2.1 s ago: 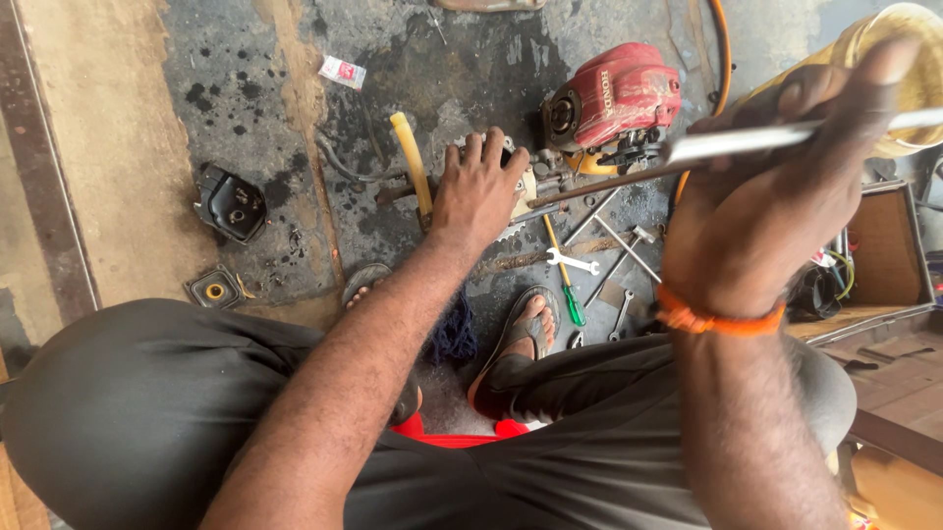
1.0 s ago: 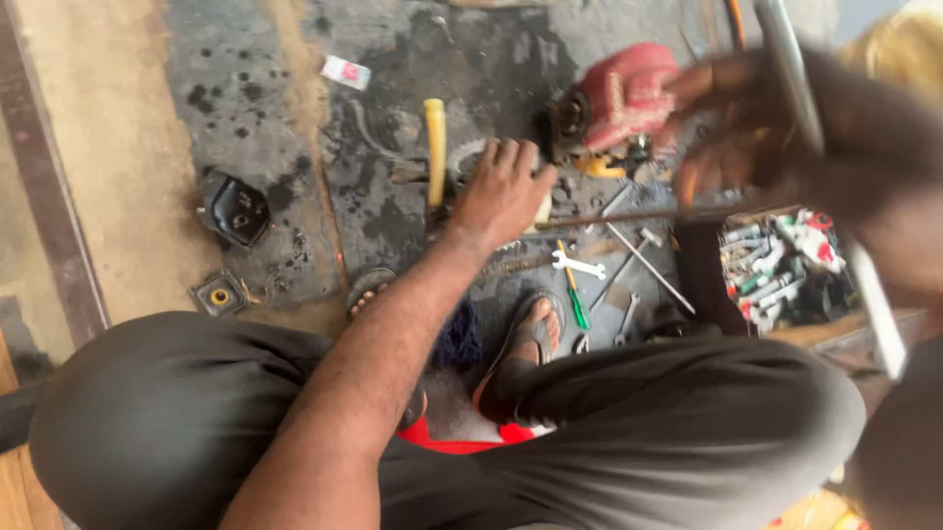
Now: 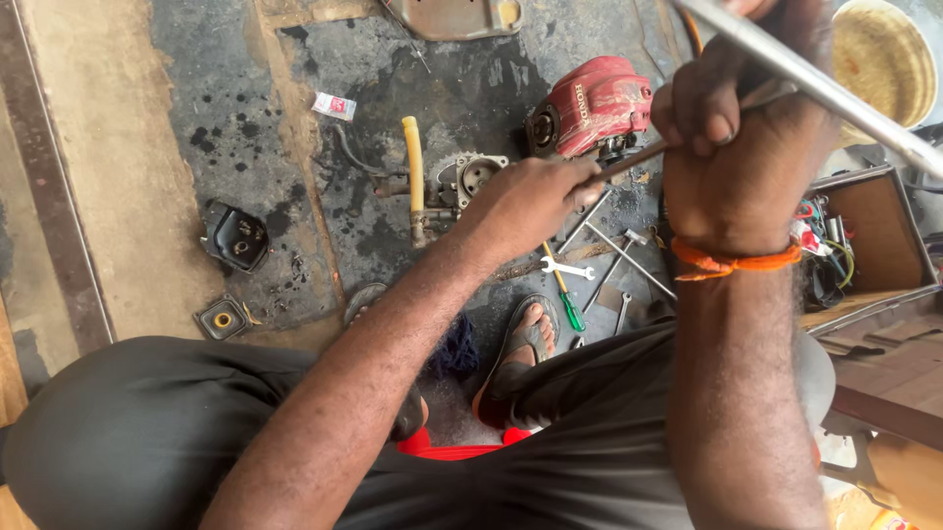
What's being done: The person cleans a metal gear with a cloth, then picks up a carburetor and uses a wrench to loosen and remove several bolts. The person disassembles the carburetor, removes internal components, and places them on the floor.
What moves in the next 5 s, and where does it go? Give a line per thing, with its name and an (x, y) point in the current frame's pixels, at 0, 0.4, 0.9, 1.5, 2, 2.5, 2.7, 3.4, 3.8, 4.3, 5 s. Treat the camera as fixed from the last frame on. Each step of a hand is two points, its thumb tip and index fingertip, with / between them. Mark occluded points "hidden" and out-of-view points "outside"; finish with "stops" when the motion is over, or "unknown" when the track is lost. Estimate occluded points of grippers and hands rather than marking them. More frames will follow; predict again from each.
long T-handle socket wrench: (656, 150) (641, 117) (625, 114) (610, 86) (576, 75) (614, 109) (666, 118) (611, 149) (591, 153) (583, 155) (612, 135)
left hand: (595, 186)/(588, 185) (571, 170)/(563, 160) (561, 182)/(547, 154) (535, 190)/(508, 179) (542, 207)/(519, 186) (519, 228)/(514, 180) (511, 211)/(488, 169) (505, 229)/(478, 144) (512, 218)/(468, 151) (524, 212)/(491, 161) (527, 207)/(508, 174)
right hand: (823, 35)/(729, 70) (793, 35)/(681, 71) (742, 12)/(703, 34) (657, 5)/(728, 9) (686, 14)/(698, 14) outside outside/(764, 9) (772, 2)/(678, 48) (768, 21)/(677, 61) (774, 50)/(680, 57) (749, 29)/(749, 54)

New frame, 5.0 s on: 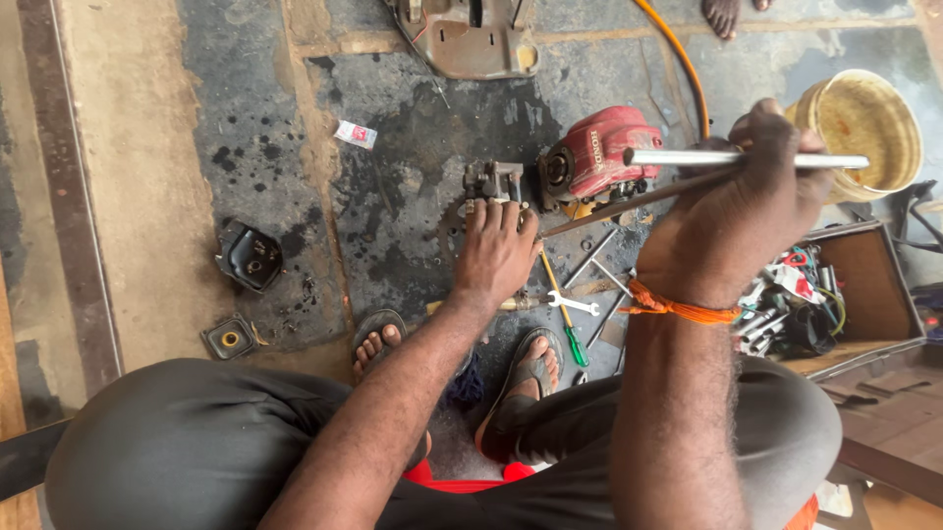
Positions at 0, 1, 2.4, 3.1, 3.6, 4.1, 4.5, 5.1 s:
long T-handle socket wrench: (648, 199) (664, 188) (597, 341) (590, 351) stops
small steel spanner: (625, 352) (625, 352) (625, 352) (616, 351) (603, 268) (514, 315) (500, 304) (496, 301)
left hand: (539, 243)/(521, 211) (540, 274)/(532, 213) (415, 464)/(441, 394) (437, 316)/(404, 240) (485, 271)/(434, 209) (475, 283)/(478, 291) (466, 264)/(461, 280) (479, 251)/(492, 275)
right hand: (770, 107)/(768, 129) (754, 145)/(707, 102) (613, 283)/(601, 282) (607, 362)/(614, 369) (600, 250)/(585, 258) (519, 283)/(510, 282) (515, 279)/(511, 285) (516, 269)/(508, 294)

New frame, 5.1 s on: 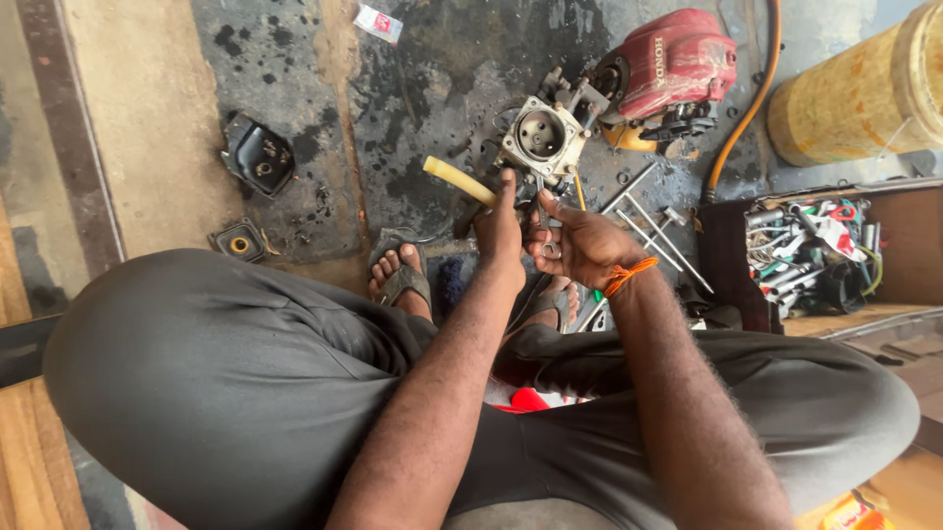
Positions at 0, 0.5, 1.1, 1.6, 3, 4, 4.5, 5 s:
metal carburetor assembly with gear and yellow hose: (544, 141) (547, 146) (547, 154) (551, 144) (550, 140) (515, 133) (510, 139) (518, 154)
small steel spanner: (544, 218) (541, 219) (580, 205) (549, 224) (640, 173) (503, 221) (492, 206) (533, 215)
left hand: (510, 171)/(520, 200) (516, 172)/(525, 214) (508, 171)/(509, 203) (516, 169)/(517, 198) (615, 215)/(567, 154) (561, 155)/(508, 110) (486, 143)/(476, 90) (496, 189)/(474, 88)
right hand: (549, 195)/(537, 221) (555, 196)/(537, 231) (592, 197)/(586, 213) (555, 232)/(546, 235) (625, 187)/(617, 185) (497, 219)/(487, 213) (498, 196)/(489, 198) (547, 197)/(528, 218)

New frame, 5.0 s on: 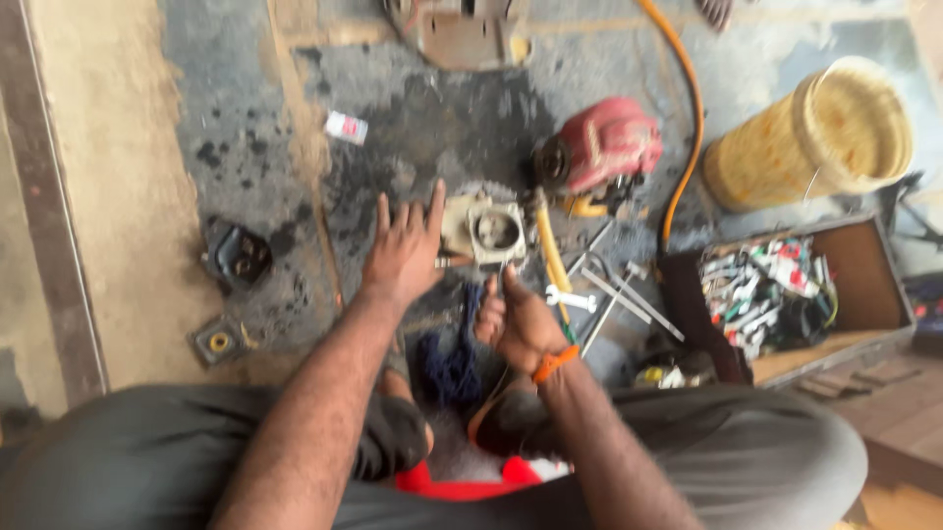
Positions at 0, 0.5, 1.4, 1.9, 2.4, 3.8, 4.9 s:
metal carburetor assembly with gear and yellow hose: (480, 231) (475, 238) (483, 220) (484, 220) (486, 221) (492, 218) (504, 217)
small steel spanner: (498, 287) (524, 291) (492, 282) (479, 286) (549, 277) (470, 280) (500, 293)
left hand: (464, 263)/(434, 178) (440, 271)/(442, 194) (455, 273)/(429, 188) (446, 266)/(429, 185) (455, 271)/(432, 187) (438, 249)/(435, 183) (473, 275)/(442, 205)
right hand: (513, 267)/(497, 288) (531, 278)/(523, 288) (503, 262)/(484, 269) (506, 257)/(491, 255) (540, 271)/(530, 266) (481, 260)/(475, 263) (505, 285)/(491, 288)

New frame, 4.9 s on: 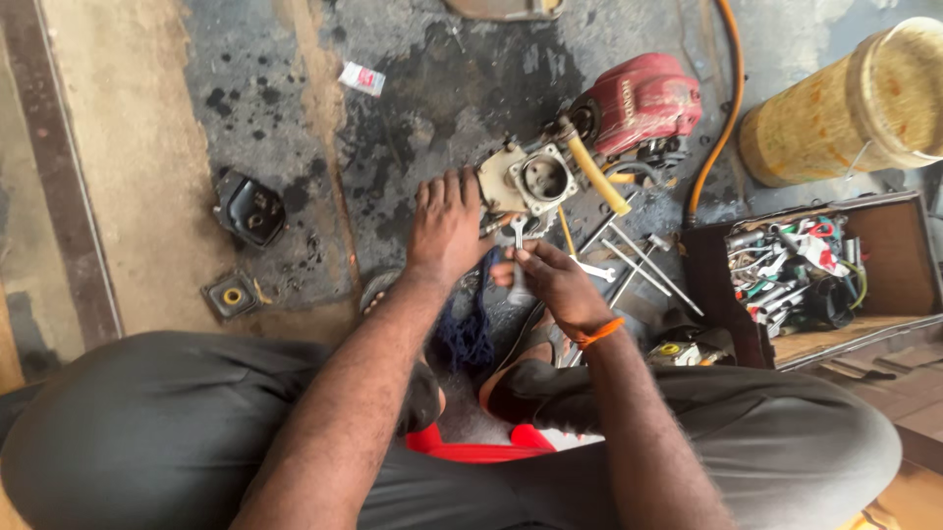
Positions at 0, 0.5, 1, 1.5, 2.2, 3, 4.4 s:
small steel spanner: (519, 259) (495, 242) (492, 219) (554, 254) hidden hidden hidden
left hand: (490, 240)/(461, 165) (464, 254)/(466, 158) (480, 236)/(465, 157) (488, 241)/(464, 160) (488, 245)/(462, 159) (493, 204)/(490, 194) (507, 203)/(488, 192)
right hand: (524, 251)/(509, 254) (509, 229)/(500, 231) (512, 216)/(502, 217) (561, 251)/(551, 255) (572, 218)/(557, 222) (517, 209)/(532, 215) (522, 205)/(534, 213)

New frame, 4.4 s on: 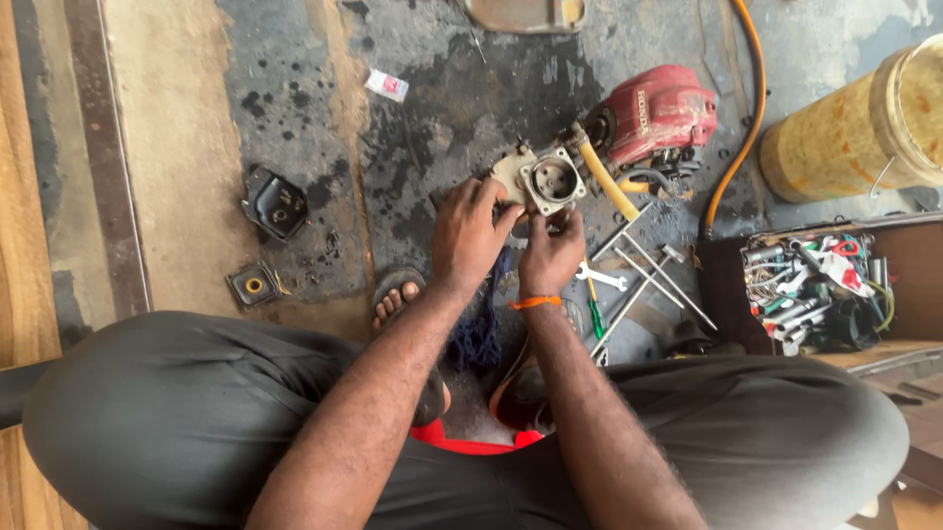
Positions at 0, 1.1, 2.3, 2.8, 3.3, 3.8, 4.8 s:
left hand: (518, 206)/(501, 195) (518, 211)/(504, 195) (497, 174)/(489, 160) (505, 176)/(488, 160) (503, 175)/(497, 164) (503, 179)/(496, 165) (526, 155)/(514, 148)

